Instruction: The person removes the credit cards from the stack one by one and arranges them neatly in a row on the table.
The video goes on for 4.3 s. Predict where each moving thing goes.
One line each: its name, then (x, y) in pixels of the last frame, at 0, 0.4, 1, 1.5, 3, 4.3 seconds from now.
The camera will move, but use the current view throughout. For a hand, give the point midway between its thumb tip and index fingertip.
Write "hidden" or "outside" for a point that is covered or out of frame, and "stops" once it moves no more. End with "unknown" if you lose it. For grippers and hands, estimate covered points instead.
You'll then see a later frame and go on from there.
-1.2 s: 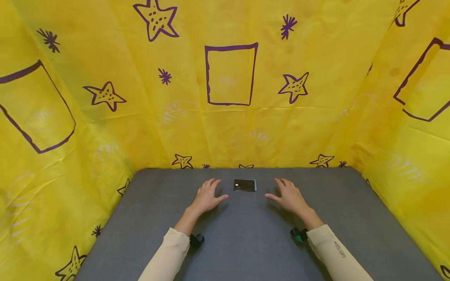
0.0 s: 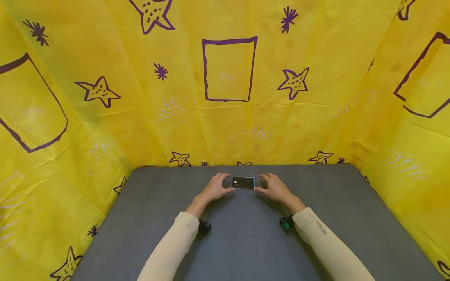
black credit card: (243, 183) (243, 183) (243, 182) (243, 182) (244, 183) (229, 192)
left hand: (230, 183) (233, 183) (235, 184) (235, 184) (238, 184) (221, 194)
right hand: (255, 183) (249, 183) (245, 183) (245, 185) (246, 185) (233, 195)

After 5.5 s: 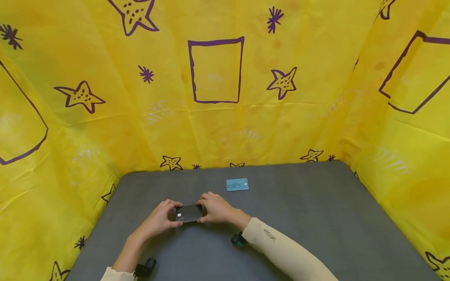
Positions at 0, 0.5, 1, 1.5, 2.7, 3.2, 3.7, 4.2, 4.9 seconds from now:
black credit card: (189, 213) (179, 219) (167, 224) (163, 225) (161, 229) (161, 230) (161, 229) (157, 230) (157, 230)
left hand: (179, 217) (167, 225) (155, 231) (151, 232) (149, 234) (149, 234) (150, 232) (158, 217) (174, 206)
right hand: (194, 215) (182, 222) (170, 227) (166, 230) (164, 234) (163, 234) (164, 231) (173, 224) (191, 216)

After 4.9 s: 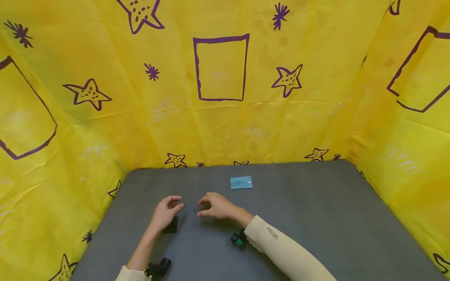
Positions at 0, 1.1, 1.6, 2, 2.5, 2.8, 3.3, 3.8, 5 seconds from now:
left hand: (179, 203) (206, 183) (218, 181) (224, 180) (231, 181) stops
right hand: (195, 213) (230, 186) (238, 182) (242, 181) (243, 181) stops

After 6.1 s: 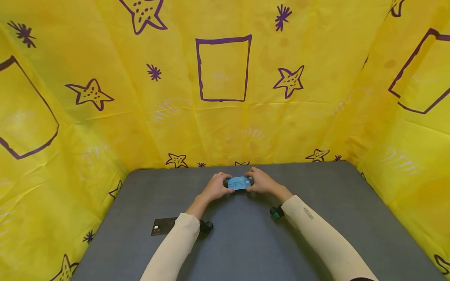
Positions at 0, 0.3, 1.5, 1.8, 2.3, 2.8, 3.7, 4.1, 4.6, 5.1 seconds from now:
light blue credit card: (239, 183) (236, 183) (226, 194) (223, 197) (215, 202) (210, 205) (199, 214) (196, 218) (193, 222) (191, 222)
left hand: (231, 185) (228, 186) (217, 197) (213, 200) (206, 206) (199, 209) (189, 219) (184, 224) (182, 228) (180, 228)
right hand: (242, 184) (240, 185) (231, 196) (228, 199) (220, 204) (214, 207) (204, 215) (200, 220) (197, 226) (197, 226)

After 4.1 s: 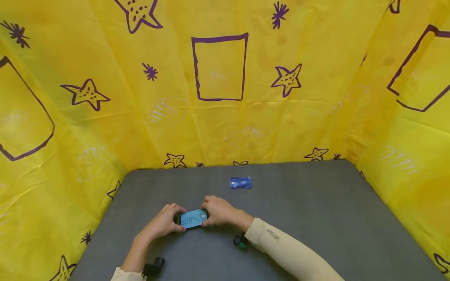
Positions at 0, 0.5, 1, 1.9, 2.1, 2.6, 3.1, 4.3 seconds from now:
light blue credit card: (194, 219) (188, 224) (189, 224) (192, 224) (190, 225) (189, 226) (188, 224) (181, 224)

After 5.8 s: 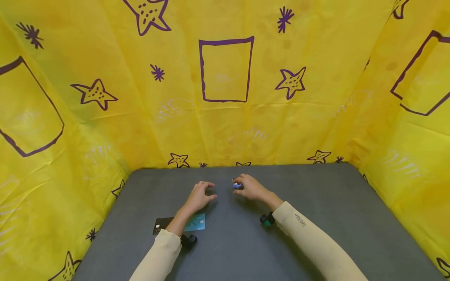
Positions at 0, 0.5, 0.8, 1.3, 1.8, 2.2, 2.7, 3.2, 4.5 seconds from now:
left hand: (213, 193) (222, 188) (226, 185) (231, 184) (234, 185) (236, 184) (236, 185) (235, 184) (236, 180)
right hand: (231, 189) (238, 184) (241, 183) (245, 181) (246, 185) (247, 185) (247, 185) (247, 184) (248, 180)

